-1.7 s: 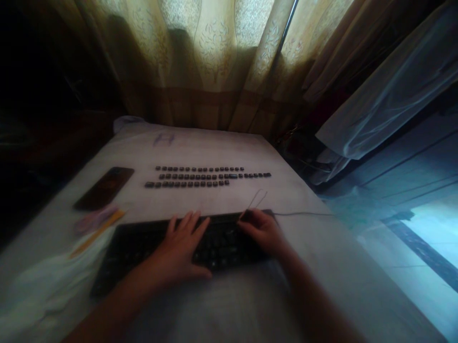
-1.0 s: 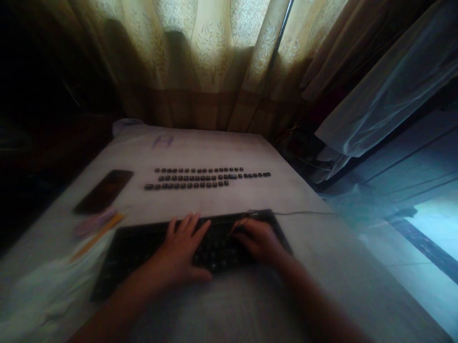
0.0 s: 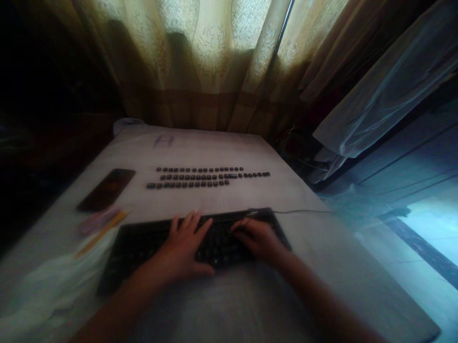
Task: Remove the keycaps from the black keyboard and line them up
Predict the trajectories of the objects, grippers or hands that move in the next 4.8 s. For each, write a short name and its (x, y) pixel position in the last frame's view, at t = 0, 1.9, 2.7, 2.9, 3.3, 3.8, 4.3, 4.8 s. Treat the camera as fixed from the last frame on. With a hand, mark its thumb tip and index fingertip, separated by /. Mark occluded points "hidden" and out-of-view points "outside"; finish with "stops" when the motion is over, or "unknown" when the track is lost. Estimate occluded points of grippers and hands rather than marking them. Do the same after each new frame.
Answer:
wire keycap puller: (243, 222) (222, 254) (216, 240) hidden hidden hidden hidden hidden
large black keycap: hidden hidden (208, 217) (211, 221) (209, 220) (234, 182) stops
right hand: (236, 232)/(230, 232) (219, 247)/(211, 242) (221, 241)/(211, 239) (226, 235)/(219, 222) (219, 241)/(208, 225) (237, 186)/(234, 178) stops

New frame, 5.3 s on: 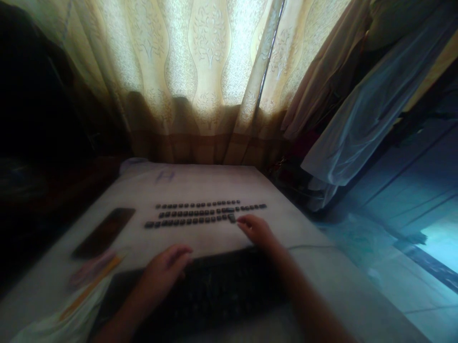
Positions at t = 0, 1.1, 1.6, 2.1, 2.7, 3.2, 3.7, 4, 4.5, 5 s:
wire keycap puller: hidden hidden hidden (303, 251) (298, 246) (297, 244) (290, 238) (286, 239) (287, 248) (277, 255)
left hand: (189, 254)/(190, 252) (202, 330)/(203, 295) (199, 330)/(202, 298) (208, 335)/(207, 299) (235, 327)/(234, 292) (226, 320)/(227, 298) (227, 321)/(229, 286) (225, 322)/(230, 286) (221, 327)/(228, 303) unknown
right hand: (239, 224)/(235, 222) (259, 252)/(253, 242) (291, 247)/(295, 243) (288, 243)/(287, 245) (285, 240)/(286, 243) (284, 238)/(283, 242) (279, 236)/(280, 241) (275, 237)/(275, 244) (275, 248)/(272, 248) (269, 255)/(266, 255)

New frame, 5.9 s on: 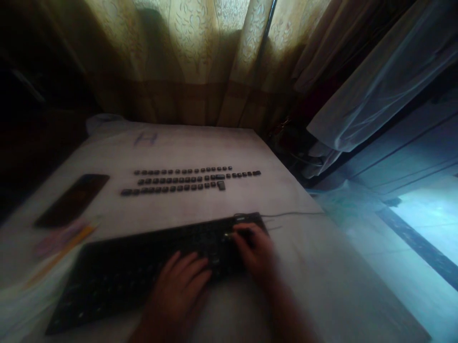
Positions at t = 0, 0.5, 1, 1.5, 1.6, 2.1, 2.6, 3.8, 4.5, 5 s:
wire keycap puller: (245, 232) (242, 233) (234, 235) (227, 230) (232, 230) (236, 231) (244, 224) (238, 242) (222, 247) hidden
left hand: (199, 285)/(210, 273) (200, 287)/(212, 273) (202, 286)/(212, 273) (200, 285)/(213, 270) (199, 284)/(213, 267) (200, 281)/(214, 265) (202, 283)/(213, 265) (213, 251)/(216, 236) (209, 242)/(211, 232) (211, 246)/(213, 241)
right hand: (237, 232)/(234, 231) (232, 235)/(229, 236) (225, 237)/(222, 240) (220, 240)/(217, 243) (222, 238)/(219, 241) (227, 236)/(223, 241) (235, 227)/(232, 233) (229, 241)/(224, 240) (222, 251)/(215, 252) (219, 246)/(212, 240)

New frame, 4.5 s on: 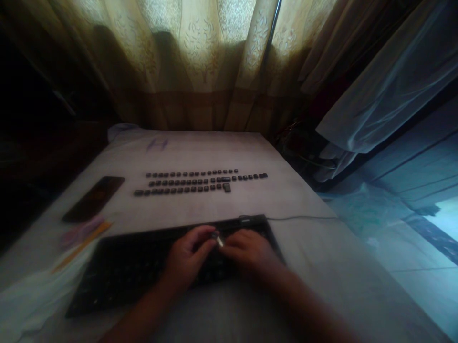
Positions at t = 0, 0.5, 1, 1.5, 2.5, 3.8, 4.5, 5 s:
wire keycap puller: (225, 247) hidden hidden hidden hidden hidden (233, 212) (237, 212)
small black keycap: (215, 235) (215, 236) (234, 193) (232, 184) stops
left hand: (213, 240)/(215, 231) (215, 245)/(216, 240) (208, 238)/(209, 224) (208, 239)/(211, 226) (210, 239)/(214, 228) (207, 245)/(213, 235) (203, 239)/(207, 229) (172, 223)/(173, 224)
right hand: (226, 250)/(219, 251) (222, 245)/(215, 239) (239, 202)/(232, 197) (236, 189)/(231, 186) (243, 188)/(236, 183) (225, 247)/(214, 238) (221, 227)/(219, 228) (233, 227)/(229, 227)

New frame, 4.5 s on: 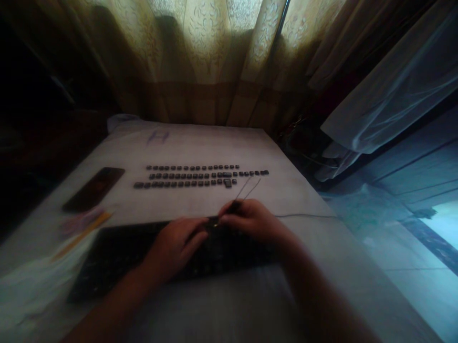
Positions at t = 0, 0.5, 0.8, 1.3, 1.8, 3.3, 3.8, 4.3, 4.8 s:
wire keycap puller: (233, 208) (237, 207) (236, 211) (239, 226) (245, 234) (237, 259) (221, 246) hidden hidden
small black keycap: hidden hidden hidden hidden hidden hidden (209, 231) (212, 237) (242, 183)
left hand: (202, 233)/(207, 224) (171, 216)/(173, 217) (170, 214)/(171, 217) (173, 215)/(173, 217) (209, 282)/(213, 225) (208, 245)/(212, 239) (206, 236)/(210, 227) (213, 244)/(218, 241) (192, 225)/(196, 214)
right hand: (221, 222)/(219, 223) (232, 223)/(229, 222) (231, 225)/(228, 225) (234, 233)/(231, 233) (237, 234)/(233, 236) (229, 249)/(219, 243) (222, 247)/(214, 245) (218, 244)/(213, 236) (245, 187)/(241, 184)

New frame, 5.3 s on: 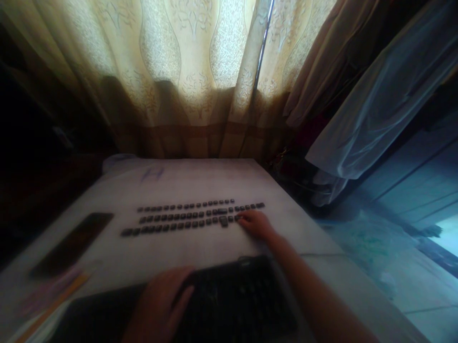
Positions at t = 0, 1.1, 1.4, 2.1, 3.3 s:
right hand: (240, 220)/(237, 216) (223, 311)/(209, 312) (223, 311)/(219, 315) (229, 311)/(228, 318) (255, 280)/(250, 276)

